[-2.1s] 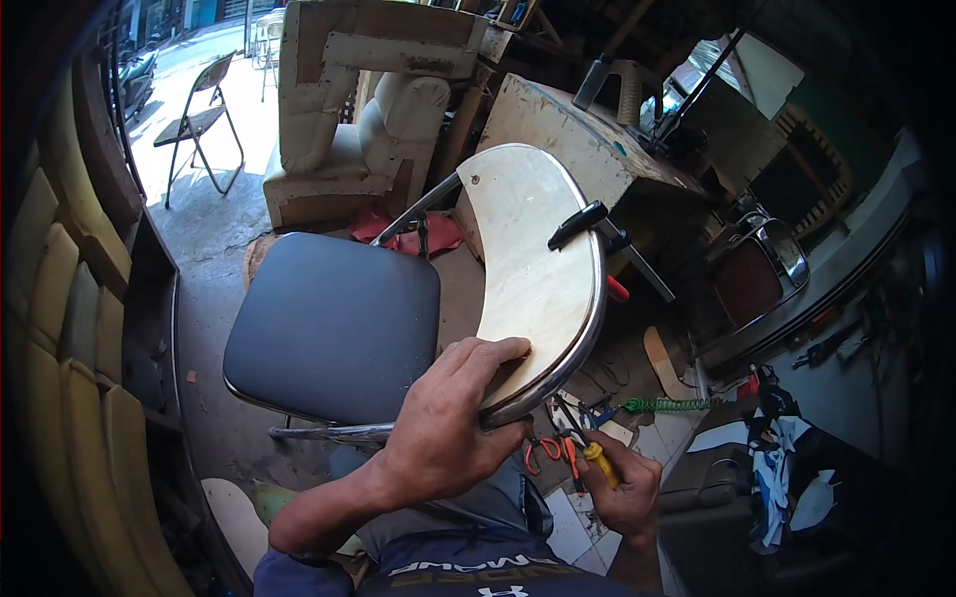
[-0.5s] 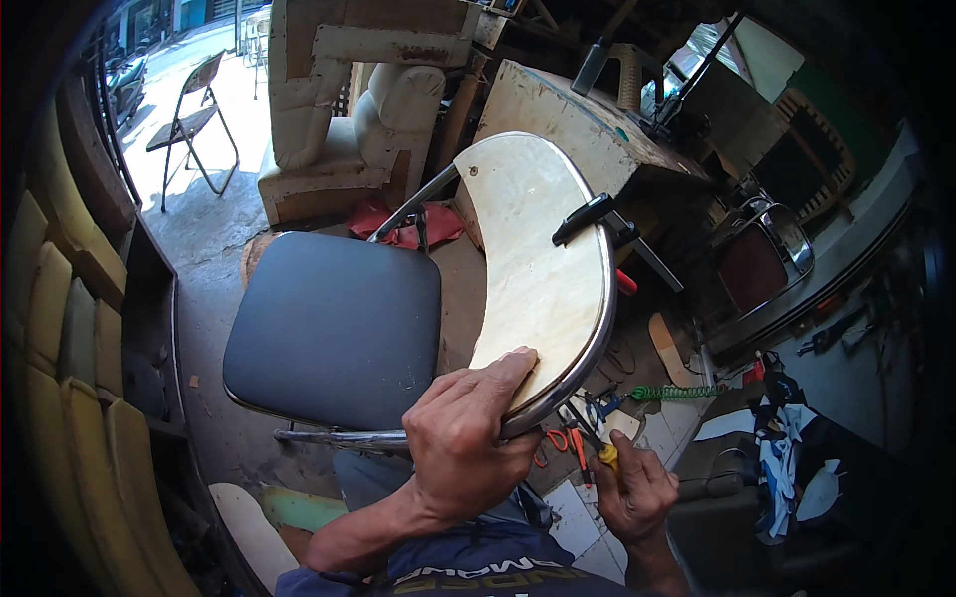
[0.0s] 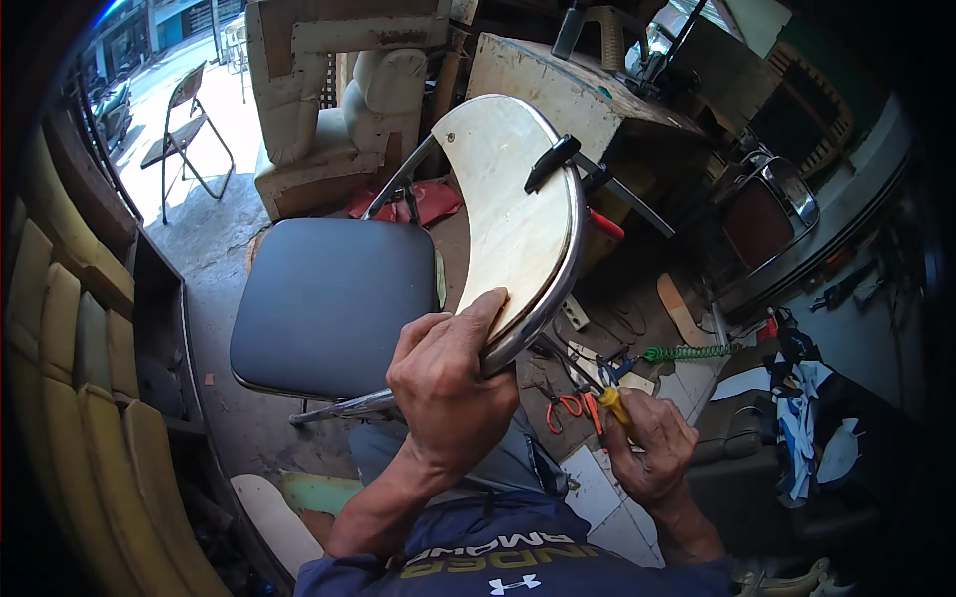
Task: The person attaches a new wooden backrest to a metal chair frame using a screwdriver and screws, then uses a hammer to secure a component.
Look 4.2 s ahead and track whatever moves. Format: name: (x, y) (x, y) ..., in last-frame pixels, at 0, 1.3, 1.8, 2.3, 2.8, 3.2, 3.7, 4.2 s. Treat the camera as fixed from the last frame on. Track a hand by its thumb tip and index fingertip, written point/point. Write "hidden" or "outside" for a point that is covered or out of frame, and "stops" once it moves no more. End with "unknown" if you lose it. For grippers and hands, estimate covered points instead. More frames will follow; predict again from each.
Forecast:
chrome folding chair with dark padded seat: (396, 298) (474, 306) (488, 306) (470, 294) (471, 298) (478, 304) (473, 317) (472, 318)
curved plywood backrest: (518, 216) (539, 152) hidden hidden hidden hidden hidden hidden
yellow-handled screwdriver: (603, 393) (565, 396) (563, 391) (555, 405) (564, 401) (563, 409) (573, 393) (583, 394)
left hand: (491, 349)/(499, 293) (451, 322)/(450, 285) (443, 318)/(449, 281) (400, 314)/(409, 269) (401, 313)/(410, 254) (411, 319)/(424, 269) (428, 322)/(443, 265) (437, 317)/(446, 259)
right hand: (610, 421)/(624, 390) (574, 431)/(577, 387) (573, 424)/(571, 390) (566, 438)/(565, 393) (558, 455)/(577, 413) (575, 439)/(567, 414) (592, 420)/(575, 390) (592, 430)/(603, 384)

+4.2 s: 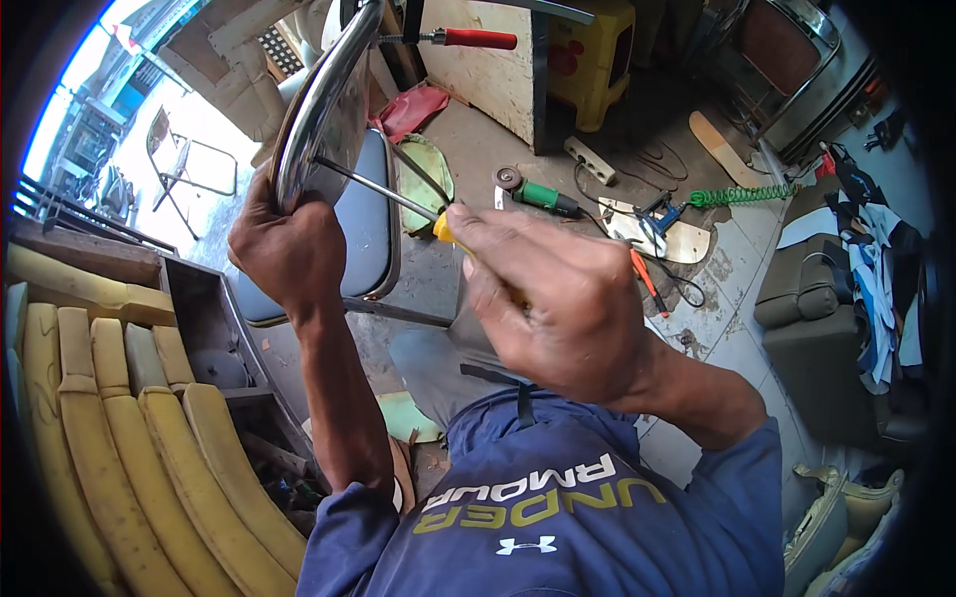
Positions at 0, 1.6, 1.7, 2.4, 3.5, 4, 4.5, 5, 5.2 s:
yellow-handled screwdriver: (438, 221) (432, 236) (427, 239) (438, 231) (433, 237) (440, 233) (434, 233) (440, 225) (477, 218)
left hand: (296, 200)/(288, 147) (298, 196)/(289, 147) (299, 192)/(290, 147) (293, 190)/(287, 149) (287, 195)/(280, 147) (284, 196)/(282, 152) (281, 198)/(279, 154) (284, 210)/(282, 164) (279, 216)/(278, 172)
right hand: (483, 270)/(460, 200) (472, 277)/(461, 211) (474, 276)/(458, 212) (472, 270)/(463, 219) (458, 279)/(429, 225) (458, 263)/(449, 212) (461, 264)/(456, 238) (471, 269)/(459, 216) (505, 266)/(499, 215)

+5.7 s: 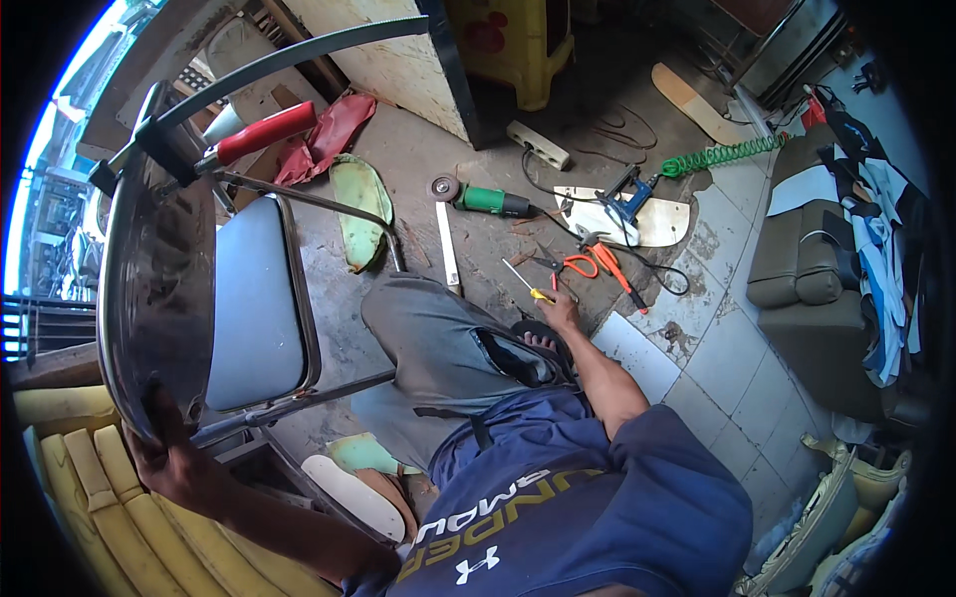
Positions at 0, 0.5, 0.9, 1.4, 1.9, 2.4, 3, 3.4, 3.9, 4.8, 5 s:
chrome folding chair with dark padded seat: (232, 298) (243, 310) (208, 303) (221, 323) (249, 319) (280, 309) (278, 293) (272, 261) (223, 260) (211, 279) (210, 283)
curved plywood backrest: hidden (152, 371) (197, 223) (200, 207) (226, 180) (282, 141) (345, 119) (375, 116) (261, 182) (235, 215) (231, 220)
orange-handled claw hammer: (614, 270) (605, 256) (649, 198) hidden (101, 245) (144, 230) outside outside (659, 118) (504, 166) (504, 166)
bar clamp with red handle: (224, 112) (224, 112) (224, 112) (224, 112) (224, 112) (224, 112) (224, 112) (224, 112) (224, 112) (199, 161) (198, 143)
small metal T-nut: hidden hidden hidden (243, 373) (311, 340) (331, 301) hidden hidden hidden hidden hidden
left hand: (157, 393)/(145, 382) (191, 423)/(165, 419) (219, 424)/(191, 401) (296, 409)/(206, 390) (340, 387)/(253, 366) (411, 375)/(356, 314) (487, 396)/(426, 326) (483, 412)/(409, 343) (273, 414)/(242, 357) (251, 428)/(218, 374) (248, 422)/(216, 372)
right hand: (535, 299)/(539, 289) (616, 269)/(623, 266) (653, 190)/(651, 201) unknown

